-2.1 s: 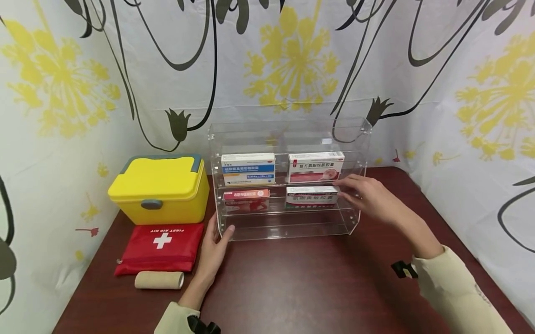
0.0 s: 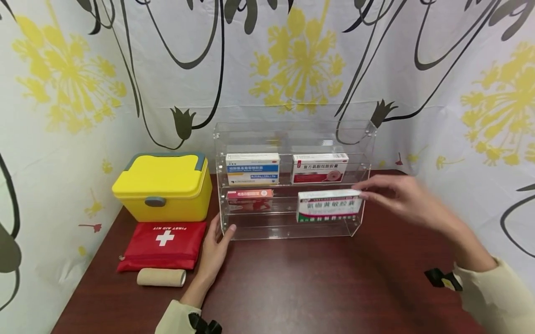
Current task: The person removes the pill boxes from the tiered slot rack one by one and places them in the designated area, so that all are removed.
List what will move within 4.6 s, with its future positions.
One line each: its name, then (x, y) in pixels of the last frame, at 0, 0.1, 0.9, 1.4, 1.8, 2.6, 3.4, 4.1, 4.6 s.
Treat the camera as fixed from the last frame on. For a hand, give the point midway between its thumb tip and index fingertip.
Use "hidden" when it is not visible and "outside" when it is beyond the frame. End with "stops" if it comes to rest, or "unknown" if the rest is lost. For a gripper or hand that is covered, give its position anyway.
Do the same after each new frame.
white, green and pink pill box: (329, 206) (329, 214) (327, 264) stops
right hand: (364, 195) (363, 202) (353, 248) (351, 248) (350, 245) (349, 247) (346, 236) (283, 193) (271, 195)

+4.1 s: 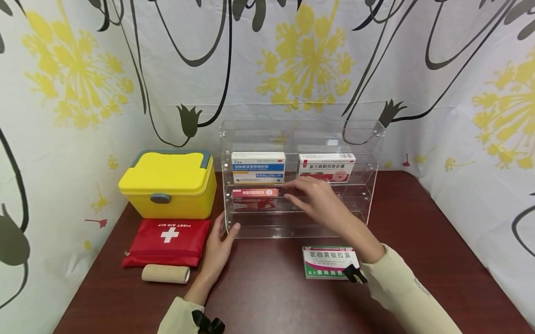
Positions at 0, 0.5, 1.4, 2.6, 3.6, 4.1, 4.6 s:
small red-orange pill box: (255, 199) (255, 199) (254, 198) (257, 190) (267, 239) (266, 261) (268, 263)
right hand: (289, 192) (276, 194) (276, 191) (285, 180) (293, 223) (289, 244) (289, 247)

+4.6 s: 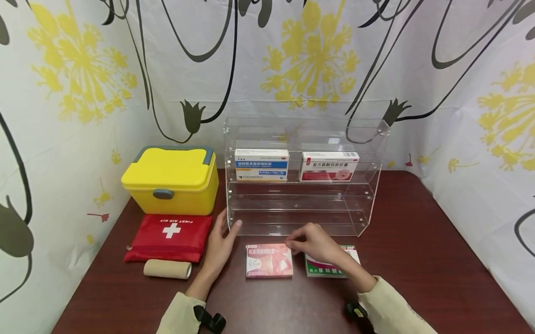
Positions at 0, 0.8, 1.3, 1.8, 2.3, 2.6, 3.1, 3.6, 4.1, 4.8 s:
white and red pill box: (329, 167) (329, 167) (329, 167) (329, 167) (329, 167) (329, 167) (329, 167) (327, 168) (327, 167) (333, 155)
right hand: (290, 245) (289, 245) (290, 245) (299, 238) (352, 189) (366, 161) (355, 157) (355, 159) (357, 157) (366, 145)

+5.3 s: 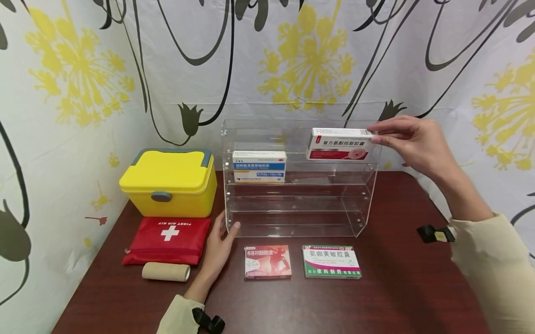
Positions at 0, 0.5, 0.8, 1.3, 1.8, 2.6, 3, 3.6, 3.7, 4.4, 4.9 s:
white and red pill box: (339, 145) (345, 161) (346, 189) (342, 244) (340, 284) (339, 301) stops
right hand: (378, 135) (385, 150) (382, 176) (374, 228) (366, 266) (363, 283) (362, 284) (364, 284) (364, 284) (358, 245) (305, 178)

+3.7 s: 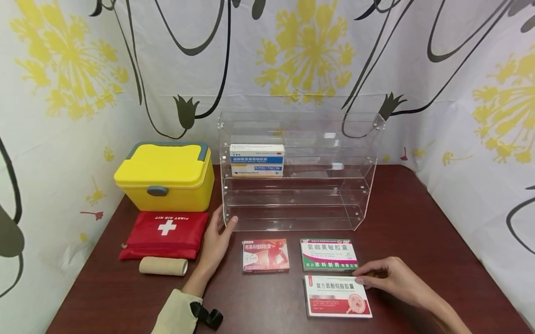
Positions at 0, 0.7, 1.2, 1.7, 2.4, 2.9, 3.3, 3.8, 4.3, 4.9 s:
white and blue pill box: (257, 161) (257, 161) (257, 161) (257, 161) (257, 162) (256, 161) (257, 160) (261, 143) (265, 138) (271, 208)
right hand: (362, 278) (357, 240) (303, 173) (286, 149) (285, 153) (285, 152) (285, 151) (294, 135) (299, 128) (304, 194)

